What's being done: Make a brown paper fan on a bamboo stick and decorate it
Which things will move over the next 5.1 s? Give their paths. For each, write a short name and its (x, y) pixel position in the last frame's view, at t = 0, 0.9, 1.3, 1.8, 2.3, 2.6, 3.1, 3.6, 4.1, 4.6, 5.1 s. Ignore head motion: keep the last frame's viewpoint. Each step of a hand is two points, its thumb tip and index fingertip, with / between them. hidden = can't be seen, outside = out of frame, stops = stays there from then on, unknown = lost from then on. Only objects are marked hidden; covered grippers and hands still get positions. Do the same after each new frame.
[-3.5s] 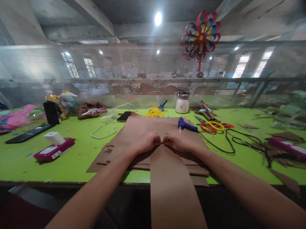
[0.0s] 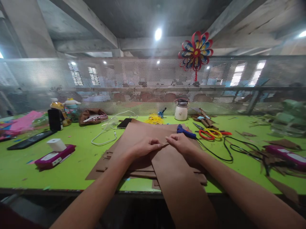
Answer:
long brown paper strip with pleated end: (179, 183) (172, 183) (175, 177) (173, 175) (147, 172) (151, 180) (166, 188) (167, 194) (164, 196) (161, 197) (157, 199)
left hand: (164, 146)/(162, 151) (160, 144)/(153, 151) (160, 141)/(157, 148) (165, 154)/(167, 155) (154, 131)/(157, 136) (158, 140)/(157, 141) (157, 146)/(157, 146) (160, 151)/(160, 151) (160, 150)/(160, 152) (159, 149)/(157, 153) (152, 150)/(154, 153)
right hand: (166, 139)/(173, 145) (169, 142)/(173, 148) (170, 143)/(164, 135) (168, 142)/(165, 144) (165, 145)/(166, 151) (166, 145)/(168, 151) (165, 147)/(168, 150) (165, 150)/(165, 152) (166, 151)/(167, 153) (168, 151)/(167, 153) (169, 151)/(167, 153)

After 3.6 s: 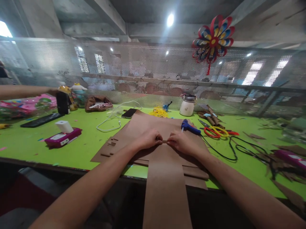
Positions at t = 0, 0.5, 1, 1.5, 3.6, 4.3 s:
long brown paper strip with pleated end: (165, 183) (162, 185) (160, 185) (155, 186) (167, 179) (162, 178)
left hand: (163, 143)/(163, 143) (163, 141)/(162, 144) (161, 141)/(160, 144) (155, 141)/(156, 144) (161, 134)/(156, 141) (165, 137)/(163, 140)

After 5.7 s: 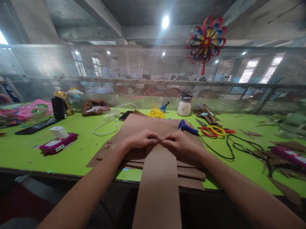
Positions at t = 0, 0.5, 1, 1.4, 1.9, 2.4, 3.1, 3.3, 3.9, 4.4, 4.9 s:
long brown paper strip with pleated end: (159, 183) (159, 183) (165, 184) (174, 184) (175, 178) (180, 172) (168, 169) (166, 174) (170, 186) (166, 189) (167, 190)
left hand: (159, 143)/(161, 145) (162, 141)/(161, 145) (162, 140)/(156, 144) (164, 142)/(161, 146) (162, 140)/(157, 145) (159, 137)/(158, 141) (160, 132)/(162, 136) (154, 125)/(155, 128) (160, 143)/(160, 144) (162, 144)/(161, 145) (162, 146)/(159, 147)
right hand: (164, 142)/(165, 147) (166, 141)/(170, 147) (168, 139)/(170, 143) (167, 140)/(170, 145) (172, 136)/(174, 140) (174, 131)/(170, 128) (168, 136)/(170, 137) (165, 139)/(169, 139) (164, 142)/(167, 145) (168, 145)/(167, 148) (169, 148)/(170, 149)

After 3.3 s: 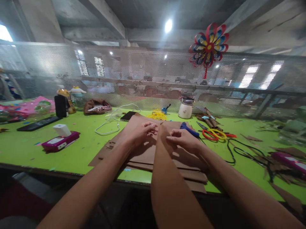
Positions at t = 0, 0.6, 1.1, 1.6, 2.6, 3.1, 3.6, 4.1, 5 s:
long brown paper strip with pleated end: (168, 176) (172, 188) (167, 191) (168, 192) (169, 195) (169, 183) (174, 183) (173, 182) (172, 180)
left hand: (157, 126)/(158, 129) (162, 145)/(162, 146) (164, 145)/(162, 147) (163, 148)/(161, 149) (165, 151)/(162, 152) (162, 140)/(159, 147) unknown
right hand: (167, 140)/(171, 141) (166, 144)/(169, 147) (170, 147)/(169, 150) (171, 149)/(171, 151) (175, 158)/(172, 155) (172, 147)/(171, 147) (172, 145)/(168, 141) (171, 142)/(173, 147) (173, 141)/(176, 146)

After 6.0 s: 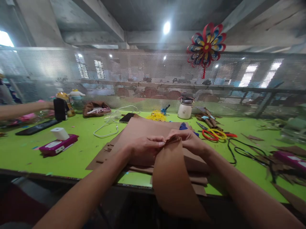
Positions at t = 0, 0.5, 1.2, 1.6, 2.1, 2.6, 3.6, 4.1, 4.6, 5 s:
long brown paper strip with pleated end: (171, 176) (153, 164) (151, 189) (152, 192) (159, 194) (159, 196) (166, 188) (172, 186) (162, 188) (164, 188)
right hand: (172, 146)/(167, 143) (168, 141)/(167, 142) (165, 147)/(165, 149) (167, 149)/(165, 151) (166, 149)/(167, 152) (166, 150)/(166, 152) (170, 151)/(167, 149) (168, 144)/(165, 146) (166, 143)/(166, 148) (166, 146)/(168, 150)

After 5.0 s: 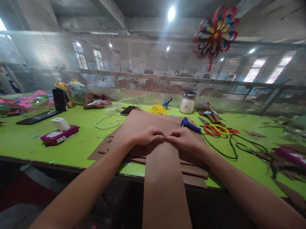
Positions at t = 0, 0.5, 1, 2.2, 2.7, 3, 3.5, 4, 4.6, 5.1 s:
long brown paper strip with pleated end: (164, 179) (168, 177) (180, 174) (183, 169) (163, 170) (152, 163) (156, 173) (157, 181) (163, 181) (156, 179)
left hand: (165, 139)/(165, 142) (159, 138)/(159, 141) (161, 135)/(159, 140) (164, 137)/(167, 136) (165, 153)/(166, 155) (166, 151)/(166, 154) (163, 132)/(164, 133) (165, 142)/(165, 145) (160, 143)/(161, 145) (162, 143)/(159, 144)
right hand: (167, 139)/(169, 143) (171, 135)/(174, 140) (174, 129)/(173, 133) (175, 139)/(168, 128) (170, 150)/(167, 151) (169, 146)/(170, 147) (168, 141)/(172, 144) (170, 144)/(169, 145) (172, 146)/(175, 150) (171, 146)/(173, 148)

